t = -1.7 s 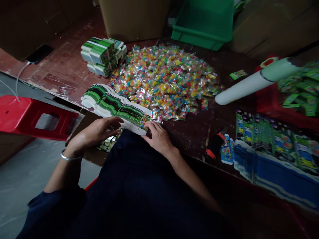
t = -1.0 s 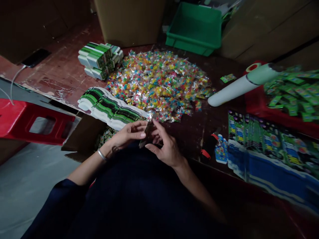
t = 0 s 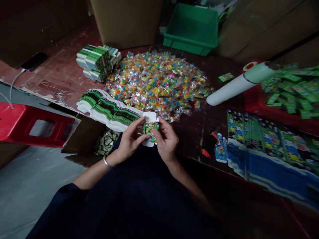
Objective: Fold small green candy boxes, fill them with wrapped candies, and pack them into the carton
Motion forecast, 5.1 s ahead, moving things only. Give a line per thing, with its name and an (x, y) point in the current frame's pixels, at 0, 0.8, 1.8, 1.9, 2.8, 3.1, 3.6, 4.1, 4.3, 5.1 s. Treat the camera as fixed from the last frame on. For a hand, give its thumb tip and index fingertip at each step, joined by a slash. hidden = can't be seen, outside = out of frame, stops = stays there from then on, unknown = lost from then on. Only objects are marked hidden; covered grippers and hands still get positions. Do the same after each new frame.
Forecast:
small green candy box: (151, 129) (148, 137) (144, 141) (144, 142) (120, 119) (133, 129) (144, 130) (150, 132) (150, 134) (150, 139)
wrapped colorful candy: hidden hidden hidden hidden hidden (156, 120) (167, 119) hidden hidden hidden
left hand: (150, 136)/(145, 118) (148, 138)/(144, 127) (146, 139)/(149, 127) (146, 141)/(147, 132) (118, 126)/(119, 118) (133, 133)/(136, 126) (144, 133)/(142, 129) (151, 136)/(147, 125) (151, 136)/(148, 123) (149, 140)/(149, 125)
right hand: (153, 130)/(156, 120) (149, 128)/(154, 129) (150, 133)/(150, 133) (150, 135)/(149, 135) (146, 132)/(145, 129) (154, 122)/(155, 116) (167, 119)/(167, 116) (154, 128)/(153, 118) (155, 129)/(154, 125) (152, 128)/(155, 131)

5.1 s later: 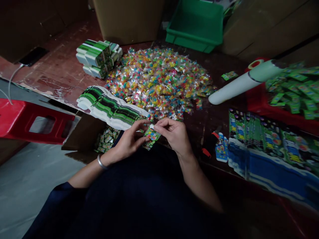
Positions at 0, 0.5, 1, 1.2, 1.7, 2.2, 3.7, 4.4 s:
small green candy box: hidden (141, 124) (140, 124) (140, 122) (147, 131) (148, 131) (150, 138) (146, 139)
left hand: (150, 138)/(150, 123) (120, 139)/(127, 132) (129, 134)/(127, 134) (135, 132)/(131, 134) (146, 134)/(151, 126) (151, 137)/(152, 134) (148, 138)/(150, 122) (144, 138)/(135, 131)
right hand: (153, 126)/(156, 129) (142, 138)/(142, 124) (141, 137)/(140, 130) (146, 133)/(144, 132) (145, 146)/(147, 128) (154, 135)/(159, 126) (153, 124)/(156, 128) (153, 124)/(153, 117)

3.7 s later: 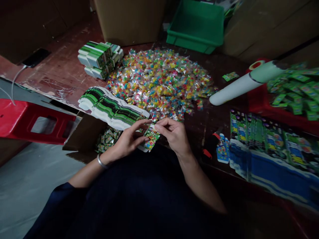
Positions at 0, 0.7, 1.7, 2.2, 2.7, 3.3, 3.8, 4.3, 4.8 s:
small green candy box: (151, 138) (147, 140) (153, 131) (152, 133) (150, 137) (147, 139) hidden hidden hidden
small green candy box: hidden hidden hidden hidden hidden hidden (140, 123) (143, 126) (151, 128)
wrapped colorful candy: hidden (154, 120) (161, 123) hidden hidden hidden hidden hidden hidden
left hand: (149, 138)/(151, 122) (144, 138)/(136, 131) (151, 136)/(150, 132) (152, 138)/(149, 123) (150, 137)/(146, 126) (146, 138)/(148, 128) (120, 137)/(123, 129) (139, 121)/(142, 128) (147, 121)/(148, 120)
right hand: (154, 125)/(157, 128) (153, 125)/(153, 118) (167, 119)/(165, 120) (156, 129)/(155, 124) (152, 127)/(156, 127) (157, 126)/(150, 130) (138, 136)/(139, 127) (151, 137)/(146, 138) (160, 134)/(162, 137)

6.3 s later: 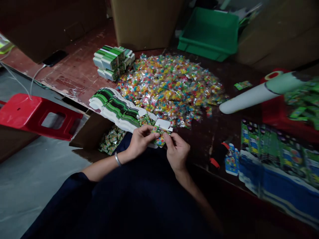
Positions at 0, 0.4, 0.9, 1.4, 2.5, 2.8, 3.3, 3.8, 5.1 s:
small green candy box: (159, 135) (160, 141) (159, 142) (159, 142) (157, 134) (163, 135) (165, 134) (163, 141) hidden
left hand: (163, 136)/(157, 131) (163, 143)/(162, 132) (164, 141)/(154, 131) (160, 142)/(162, 131) (158, 138)/(157, 133) (163, 141)/(159, 135) (165, 140)/(160, 125) (165, 142)/(158, 130) (136, 129)/(133, 128)
right hand: (164, 134)/(163, 139) (166, 133)/(165, 133) (163, 134)/(166, 134) (164, 132)/(165, 138) (179, 134)/(182, 134) (196, 122)/(198, 126) (171, 130)/(171, 126) (168, 132)/(169, 129) (149, 129)/(155, 130)

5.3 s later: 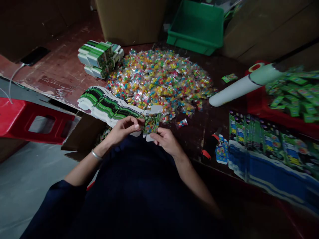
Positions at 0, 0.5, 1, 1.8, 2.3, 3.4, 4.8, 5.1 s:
small green candy box: (152, 123) (148, 135) (152, 132) (156, 139) (155, 139) (149, 124) (156, 137) (155, 136)
left hand: (142, 127)/(138, 127) (150, 139)/(154, 131) (156, 132)/(152, 134) (158, 141)/(155, 130) (152, 139)/(152, 128) (150, 134)/(148, 124) (157, 140)/(151, 123) (154, 141)/(155, 122)
right hand: (148, 133)/(150, 138) (152, 142)/(152, 128) (155, 135)/(156, 136) (160, 129)/(161, 132) (157, 128)/(161, 129) (186, 118)/(189, 121) (157, 128)/(160, 129) (158, 124)/(160, 127)

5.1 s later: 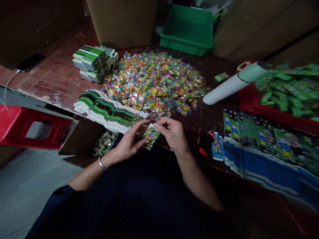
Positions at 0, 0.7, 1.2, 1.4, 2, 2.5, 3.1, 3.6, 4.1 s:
small green candy box: hidden (137, 124) (143, 128) (145, 128) (152, 127) (152, 128) (156, 130) (151, 135) (150, 134)
right hand: (153, 124)/(155, 127) (142, 127)/(141, 121) (139, 132)/(139, 120) (141, 133)/(141, 122) (153, 127)/(152, 119) (152, 123)/(153, 115) (167, 120)/(166, 123) (151, 142)/(153, 132) (154, 130)/(153, 132)

